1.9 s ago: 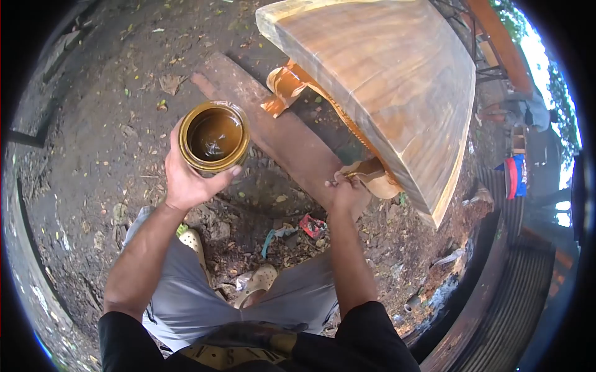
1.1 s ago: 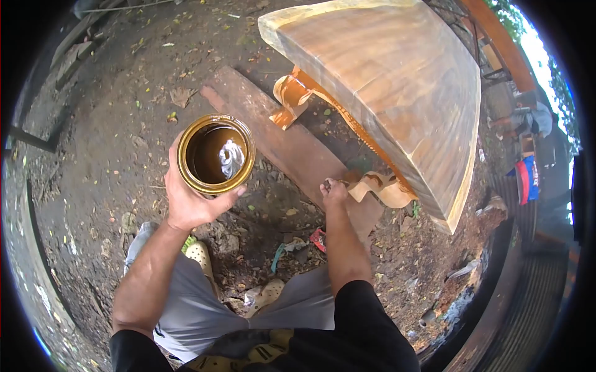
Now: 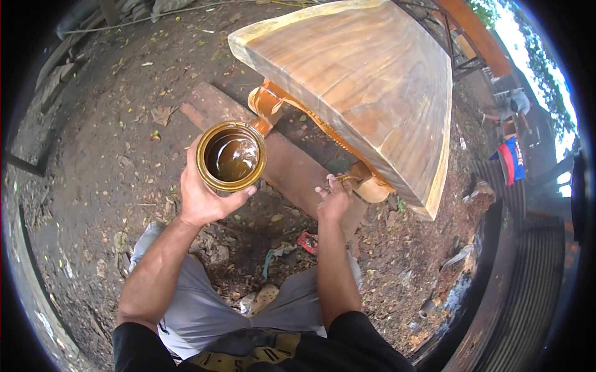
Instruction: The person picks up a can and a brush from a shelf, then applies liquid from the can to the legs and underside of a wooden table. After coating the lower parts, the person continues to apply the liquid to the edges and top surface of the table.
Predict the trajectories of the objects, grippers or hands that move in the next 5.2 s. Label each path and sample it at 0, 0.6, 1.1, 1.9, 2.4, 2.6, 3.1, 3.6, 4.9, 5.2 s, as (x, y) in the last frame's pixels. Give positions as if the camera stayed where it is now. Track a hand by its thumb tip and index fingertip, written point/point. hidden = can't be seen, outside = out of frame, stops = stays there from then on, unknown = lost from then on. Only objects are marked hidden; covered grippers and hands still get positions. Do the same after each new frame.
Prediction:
yellow and green varnish can: (231, 157) (235, 159) (234, 162) (260, 177) (261, 184) (261, 184) (273, 187) (277, 187) (311, 205) (310, 206)
paintbrush: (352, 175) (334, 181) (331, 170) (351, 208) (337, 209) (331, 214) (362, 209) (398, 239) (360, 200) (363, 207)
left hand: (249, 187)/(217, 133) (254, 190)/(220, 133) (254, 191)/(218, 137) (271, 203)/(247, 157) (272, 208)/(247, 164) (272, 209)/(247, 166) (281, 211)/(261, 168) (282, 207)/(264, 166) (315, 223)/(306, 182) (314, 225)/(305, 184)
right hand: (332, 179)/(336, 174) (311, 190)/(315, 184) (312, 195)/(313, 187) (338, 225)/(340, 217) (325, 223)/(325, 218) (319, 224)/(319, 222) (353, 219)/(352, 216) (394, 251)/(395, 245) (369, 210)/(364, 209) (374, 209)/(371, 209)

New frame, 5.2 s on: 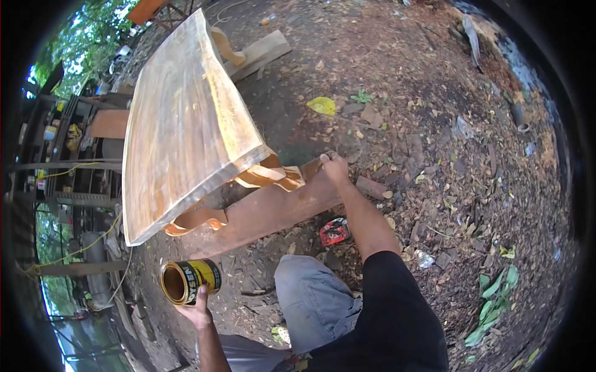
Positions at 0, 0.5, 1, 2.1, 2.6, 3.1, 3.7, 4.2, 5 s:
yellow and green varnish can: (190, 281) (189, 285) (188, 286) (184, 288) (165, 298) (86, 352) outside outside (76, 352)
paintbrush: (313, 167) (283, 146) (276, 121) (268, 181) (326, 187) (250, 298) (172, 294) (137, 253) (286, 177)
left hand: (202, 287)/(175, 276) (199, 291)/(175, 281) (199, 292)/(175, 283) (197, 295)/(172, 286) (183, 310)/(153, 289) outside/(75, 327) unknown
right hand: (322, 156)/(324, 156) (286, 129)/(290, 131) (292, 109)/(283, 114) (287, 186)/(286, 181) (354, 190)/(353, 188) (271, 317)/(278, 301) (181, 313)/(184, 311) (145, 262)/(146, 267) (302, 192)/(299, 200)

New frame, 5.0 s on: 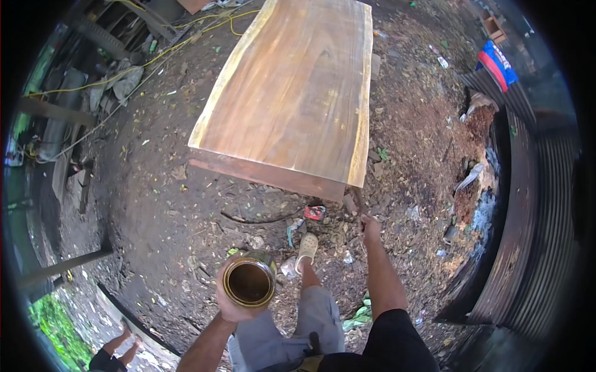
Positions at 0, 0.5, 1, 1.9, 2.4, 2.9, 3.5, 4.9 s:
yellow and green varnish can: (250, 281) (221, 284) (155, 299) (278, 300) (403, 264) (411, 230) (407, 158) (410, 106)
paintbrush: (359, 205) (302, 189) (187, 168) (375, 229) (393, 231) (394, 208) (379, 187) (374, 116)
left hand: (271, 299)/(232, 262) (245, 300)/(201, 266) (174, 309)/(141, 291) (303, 316)/(263, 289) (413, 279)/(392, 253) (422, 247)/(402, 216) (424, 177)/(389, 145) (433, 116)/(394, 99)
right hand: (362, 216)/(359, 217) (290, 194)/(286, 194) (180, 175)/(179, 177) (369, 246)/(366, 247) (398, 248)/(393, 242) (403, 222)/(398, 218) (392, 188)/(387, 186) (382, 126)/(382, 131)

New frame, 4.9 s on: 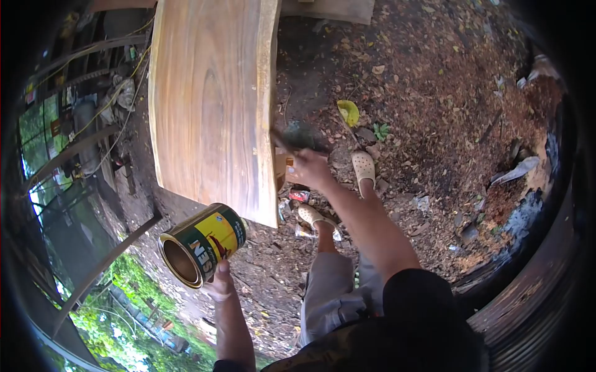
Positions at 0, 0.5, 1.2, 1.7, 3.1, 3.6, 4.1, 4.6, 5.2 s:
yellow and green varnish can: (202, 246) (208, 254) (202, 304) (181, 337) (172, 356) (175, 356) (175, 358) stops
paintbrush: (285, 146) (289, 164) (287, 230) (155, 371) outside outside outside stops
left hand: (219, 267)/(181, 243) (225, 275)/(189, 250) (226, 314)/(182, 293) (200, 345)/(164, 328) (189, 359)/(156, 348) (192, 359)/(158, 348) (192, 362)/(159, 349) (197, 362)/(164, 348) (197, 363)/(164, 350)
right hand: (296, 160)/(298, 165) (301, 181)/(303, 181) (315, 259)/(309, 246) outside outside outside outside stops

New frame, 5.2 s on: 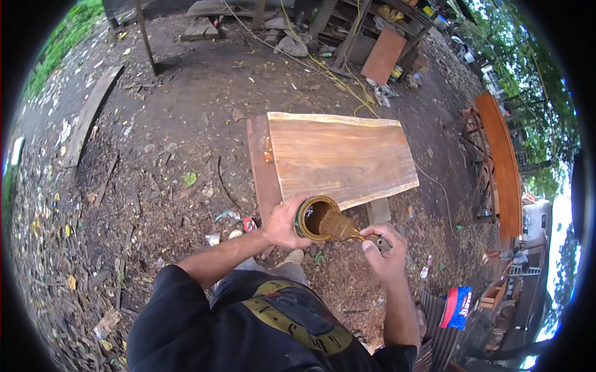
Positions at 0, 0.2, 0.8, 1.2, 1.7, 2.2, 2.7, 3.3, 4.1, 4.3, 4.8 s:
yellow and green varnish can: (317, 219) (319, 218) (344, 222) (396, 235) (412, 247) (398, 253) (378, 234) (320, 246) (308, 244) stops
paintbrush: (343, 228) (345, 228) (371, 236) (406, 240) (416, 250) (416, 248) (378, 232) (306, 212) (308, 212) (310, 214) (313, 217)
left hand: (312, 236)/(310, 196) (312, 235)/(311, 195) (339, 240)/(341, 199) (397, 252)/(396, 220) (413, 262)/(411, 235) (401, 265)/(395, 241) (386, 241)/(371, 230) (329, 253)/(316, 245) (315, 250)/(302, 242) (318, 249)/(305, 241) (319, 248)/(306, 241)
right hand: (368, 242)/(368, 233) (370, 242)/(370, 232) (400, 252)/(397, 242) (420, 253)/(418, 246) (425, 260)/(423, 255) (424, 261)/(421, 255) (390, 239)/(385, 235) (313, 216)/(310, 214) (312, 216)/(310, 214) (316, 213)/(313, 211) (320, 223)/(316, 221)

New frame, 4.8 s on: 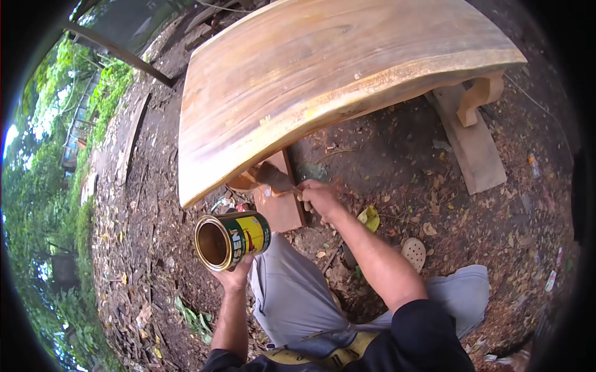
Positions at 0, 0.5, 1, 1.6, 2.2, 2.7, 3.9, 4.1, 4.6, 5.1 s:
yellow and green varnish can: (232, 239) (237, 240) (270, 221) (294, 208) (330, 194) (319, 197) (328, 194) (329, 193) (337, 190) hidden
paintbrush: (279, 180) (363, 128) (508, 86) (504, 96) (477, 122) (479, 137) (459, 125) (462, 123) (490, 95) (506, 91)
left hand: (247, 255)/(220, 234) (251, 257)/(222, 233) (293, 245)/(246, 210) (315, 225)/(268, 203) (350, 212)/(309, 179) (345, 217)/(310, 199) (353, 217)/(325, 197) (354, 214)/(325, 193) (358, 215)/(323, 182) unknown
right hand: (303, 195)/(297, 189) (385, 143)/(379, 128) (518, 104)/(518, 97) (511, 112)/(508, 107) (479, 134)/(476, 132) (481, 143)/(482, 146) (457, 135)/(457, 135) (461, 131)/(461, 131) (489, 110)/(490, 110) (508, 111)/(509, 108)

